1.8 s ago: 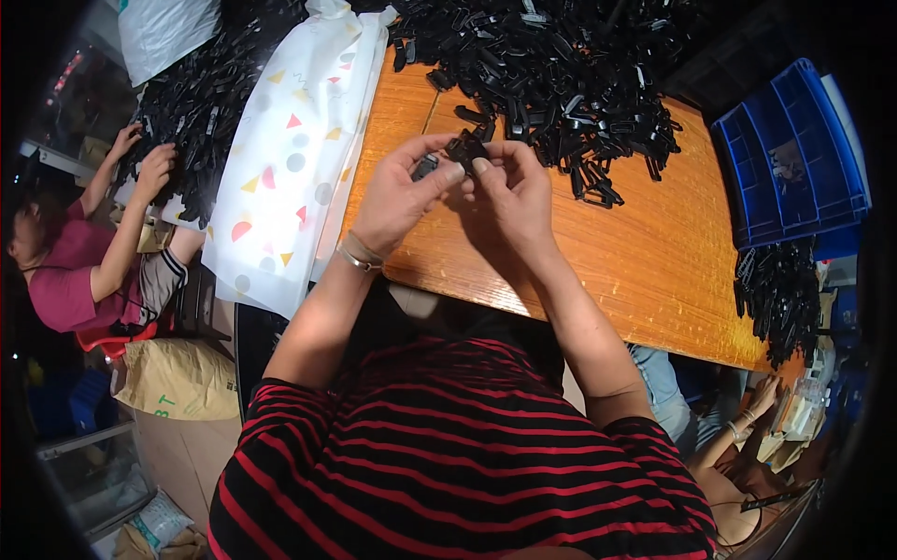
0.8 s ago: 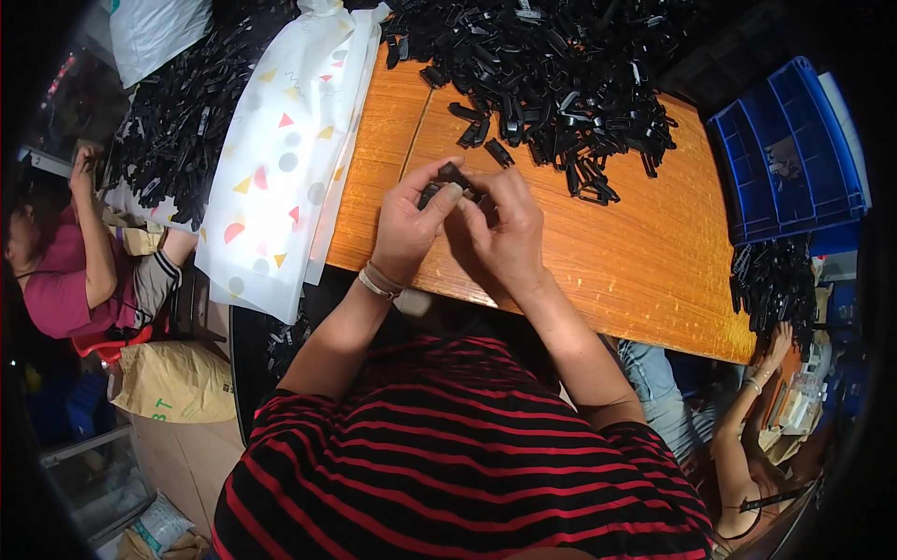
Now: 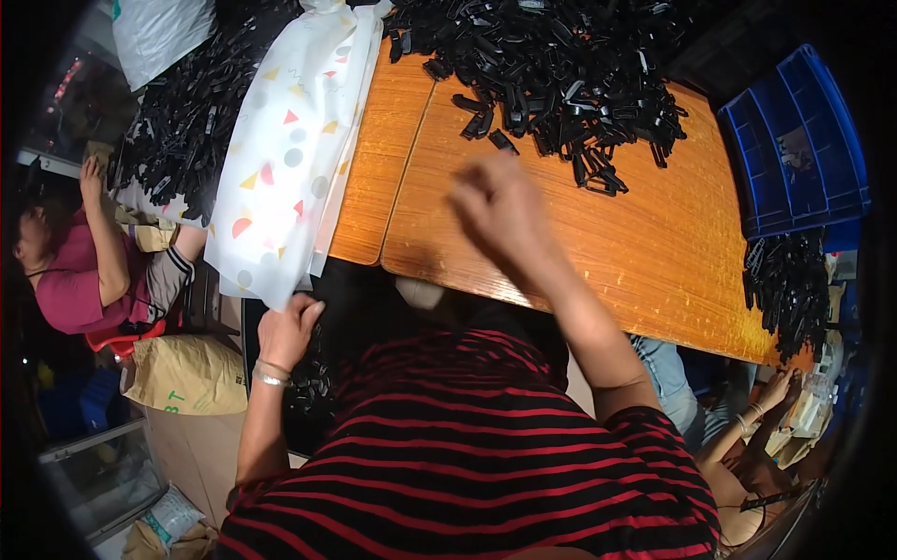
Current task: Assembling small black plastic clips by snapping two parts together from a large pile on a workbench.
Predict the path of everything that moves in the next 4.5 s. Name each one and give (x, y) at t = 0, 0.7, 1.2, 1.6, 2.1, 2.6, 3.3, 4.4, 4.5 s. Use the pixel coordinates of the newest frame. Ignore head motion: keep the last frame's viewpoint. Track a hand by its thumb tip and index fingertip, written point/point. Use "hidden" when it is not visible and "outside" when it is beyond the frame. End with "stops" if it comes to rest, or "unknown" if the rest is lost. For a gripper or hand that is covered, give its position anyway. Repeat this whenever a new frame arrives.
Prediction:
black plastic clip body: (502, 141) (447, 173) (457, 184) (455, 180) (454, 180) (450, 175) (456, 189) hidden hidden
black plastic clip loop: (484, 123) (484, 123) (463, 124) (449, 125) (450, 126) (464, 168) (465, 202) hidden hidden
black plastic clip body: (471, 126) (471, 126) (442, 129) (399, 161) stops
left hand: (318, 303)/(309, 306) (453, 171)/(464, 161) (462, 187)/(474, 168) (458, 183)/(469, 162) (459, 182)/(466, 160) (455, 179)/(454, 160) (461, 189)/(471, 172) (399, 279)/(401, 265) (406, 260)/(406, 246)
right hand: (457, 192)/(467, 166) (485, 164)/(487, 151) (477, 130)/(493, 133) (466, 124)/(475, 115) (455, 137)/(471, 129) (477, 175)/(482, 159) (463, 205)/(476, 180) (503, 119)/(519, 102) (501, 124)/(517, 105)

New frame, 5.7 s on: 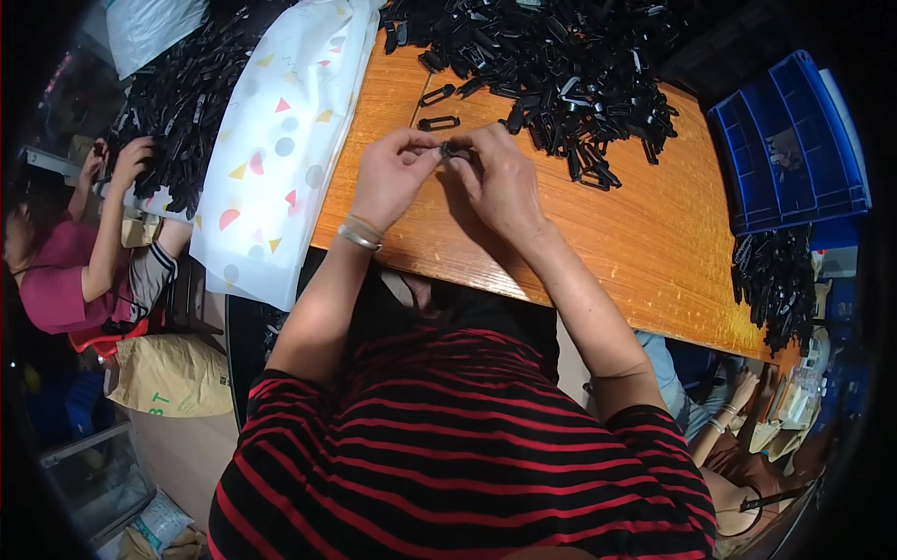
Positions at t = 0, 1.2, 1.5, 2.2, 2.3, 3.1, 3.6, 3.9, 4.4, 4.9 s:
black plastic clip body: (448, 150) (438, 174) (442, 191) hidden hidden hidden hidden hidden hidden hidden
black plastic clip loop: hidden (484, 157) (484, 157) (487, 158) (486, 158) (527, 198) (520, 149) (515, 151) (483, 185) hidden
black plastic clip body: hidden (507, 160) (507, 160) (503, 164) (505, 163) (492, 145) (497, 143) (501, 143) (482, 176) hidden
left hand: (437, 153)/(434, 142) (446, 181)/(453, 157) (428, 172)/(442, 171) (345, 264)/(342, 254) (406, 218)/(401, 211) (486, 149)/(486, 130) (493, 149)/(492, 130) (496, 157)/(499, 138) (476, 153)/(492, 173) (512, 113)/(516, 109)
right hand: (458, 160)/(464, 142) (448, 187)/(462, 162) (430, 207)/(451, 170) (511, 170)/(515, 155) (513, 170)/(517, 156) (530, 203)/(538, 189) (517, 161)/(526, 149) (508, 165)/(517, 150) (459, 196)/(483, 165) (456, 182)/(467, 162)

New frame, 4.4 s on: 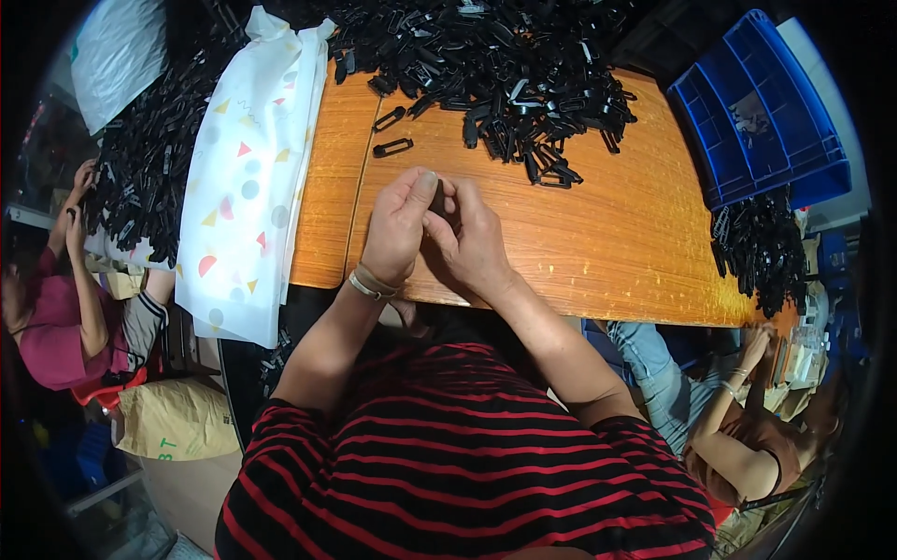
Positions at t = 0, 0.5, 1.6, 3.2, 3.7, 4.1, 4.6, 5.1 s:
black plastic clip body: (469, 133) (471, 137) (457, 158) hidden hidden hidden hidden hidden
black plastic clip body: hidden hidden hidden hidden (451, 168) (455, 177) (440, 179) (433, 187)
left hand: (430, 173)/(449, 190) (466, 126)/(469, 121) (453, 163)/(450, 149) (321, 275)/(333, 290) (377, 316)/(375, 310) (446, 175)/(456, 165) (440, 186)/(442, 170) (426, 185)/(430, 173)
right hand: (421, 217)/(441, 183) (419, 203)/(427, 181) (492, 224)/(474, 214) (420, 232)/(426, 209) (470, 151)/(479, 142) (494, 167)/(500, 158) (498, 140)/(493, 142) (470, 208)/(477, 186)

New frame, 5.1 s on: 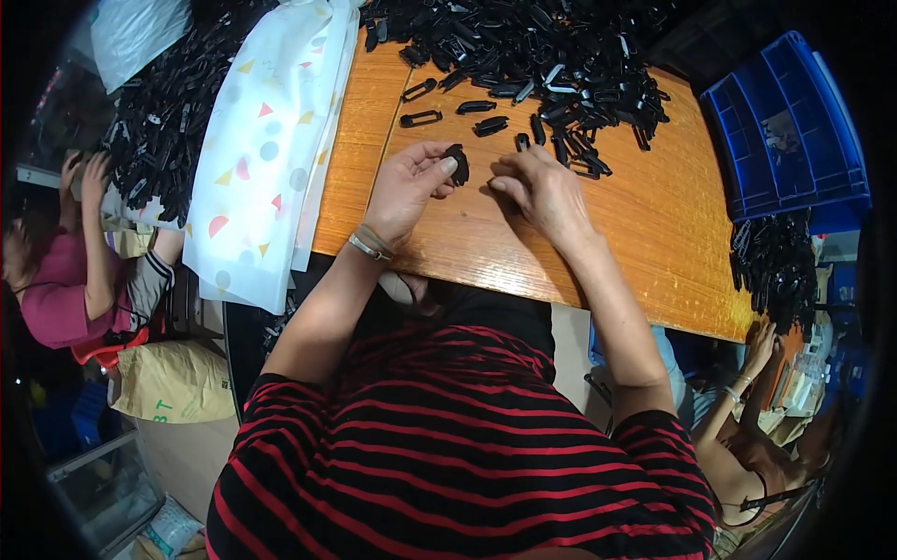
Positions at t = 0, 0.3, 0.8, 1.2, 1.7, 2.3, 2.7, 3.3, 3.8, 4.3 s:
black plastic clip loop: (421, 119) (421, 119) (421, 119) (421, 119) (421, 119) (431, 121) (471, 145) (515, 179) (513, 179) (514, 168)
black plastic clip body: (457, 164) (462, 168) (470, 169) (465, 188) (455, 209) hidden hidden hidden hidden hidden
black plastic clip loop: hidden (501, 183) (487, 177) (476, 199) (458, 214) hidden hidden hidden hidden hidden
black plastic clip body: (491, 126) (491, 126) (491, 126) (491, 126) (491, 126) (491, 126) (491, 126) (489, 141) (482, 139) (483, 154)
left hand: (450, 161)/(455, 149) (456, 167)/(461, 151) (462, 177)/(470, 157) (466, 194)/(474, 179) (449, 183)/(462, 199) (432, 126)/(418, 118) (463, 150)/(449, 144) (493, 128)/(481, 119) (482, 145)/(467, 133) (479, 155)/(483, 148)
right hand: (493, 188)/(502, 167) (505, 194)/(515, 181) (482, 190)/(492, 176) (463, 210)/(484, 185) (436, 220)/(455, 190) (519, 158)/(530, 135) (490, 168)/(497, 148) (508, 189)/(512, 178) (505, 192)/(510, 181) (506, 181)/(510, 165)

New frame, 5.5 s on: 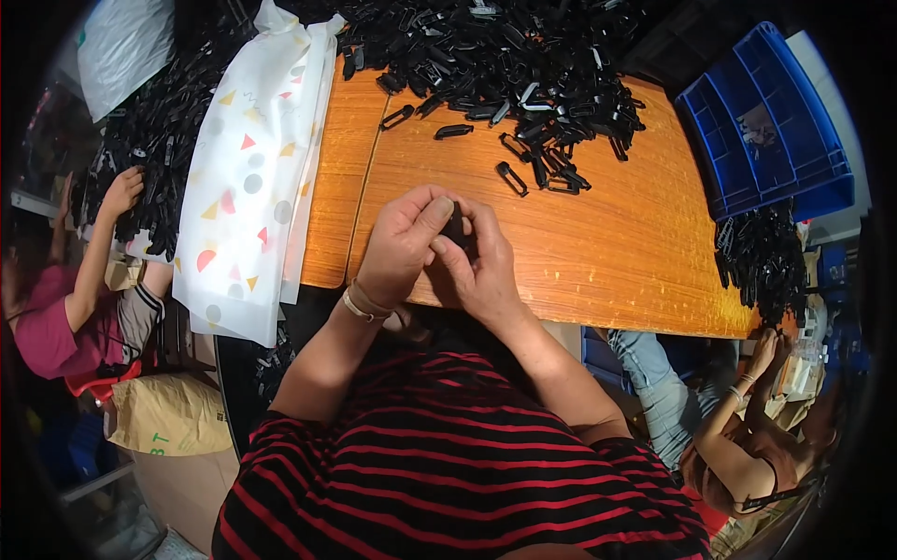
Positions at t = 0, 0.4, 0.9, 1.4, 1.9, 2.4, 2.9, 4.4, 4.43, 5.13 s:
black plastic clip loop: (512, 178) (512, 178) (503, 174) (499, 175) (479, 183) (471, 158) (465, 186) hidden hidden hidden
black plastic clip body: hidden hidden hidden hidden (437, 135) (454, 159) (456, 180) hidden hidden hidden
black plastic clip body: hidden hidden hidden hidden hidden hidden hidden (428, 137) (428, 137) (447, 158)
left hand: (443, 195)/(464, 204) (316, 309)/(325, 321) (385, 318)/(385, 310) (432, 115)/(425, 97) (432, 141)/(435, 123) (447, 168)/(452, 144) (452, 176)/(463, 164) (414, 136)/(410, 125) (419, 135)/(415, 122) (458, 165)/(448, 145)
right hand: (433, 236)/(452, 199) (424, 251)/(424, 221) (501, 182)/(506, 159) (483, 175)/(494, 163) (483, 186)/(491, 173) (469, 168)/(478, 152) (453, 193)/(470, 170) (453, 168)/(461, 163) (454, 169)/(462, 163) (462, 151)/(472, 144)

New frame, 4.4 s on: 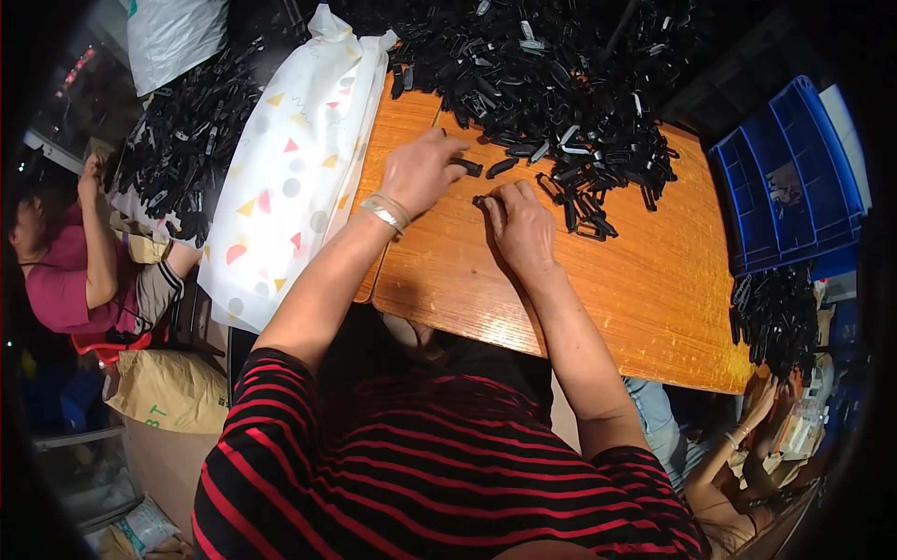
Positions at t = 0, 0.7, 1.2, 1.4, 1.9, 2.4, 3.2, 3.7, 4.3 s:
narrow black plastic clip part: (502, 167) (502, 167) (502, 167) (502, 167) (502, 167) (502, 167) (501, 178) (501, 184) (507, 188)
black plastic clip body: (467, 167) (482, 190) (481, 184) (474, 179) (480, 180) (486, 190) hidden hidden hidden
black plastic clip body: hidden (440, 141) (440, 141) (440, 141) (440, 141) (440, 141) (440, 141) (437, 137) (462, 161)
left hand: (458, 163)/(456, 150) (493, 198)/(485, 177) (479, 190)/(482, 178) (473, 182)/(474, 171) (476, 186)/(478, 170) (477, 186)/(486, 172) (298, 334)/(288, 336) (447, 145)/(424, 135) (462, 167)/(464, 157)
right hand: (488, 201)/(496, 196) (498, 185)/(509, 179) (494, 189)/(499, 177) (494, 191)/(500, 177) (488, 194)/(494, 180) (476, 201)/(494, 172) (466, 184)/(477, 169) (491, 189)/(505, 178) (500, 193)/(505, 179)

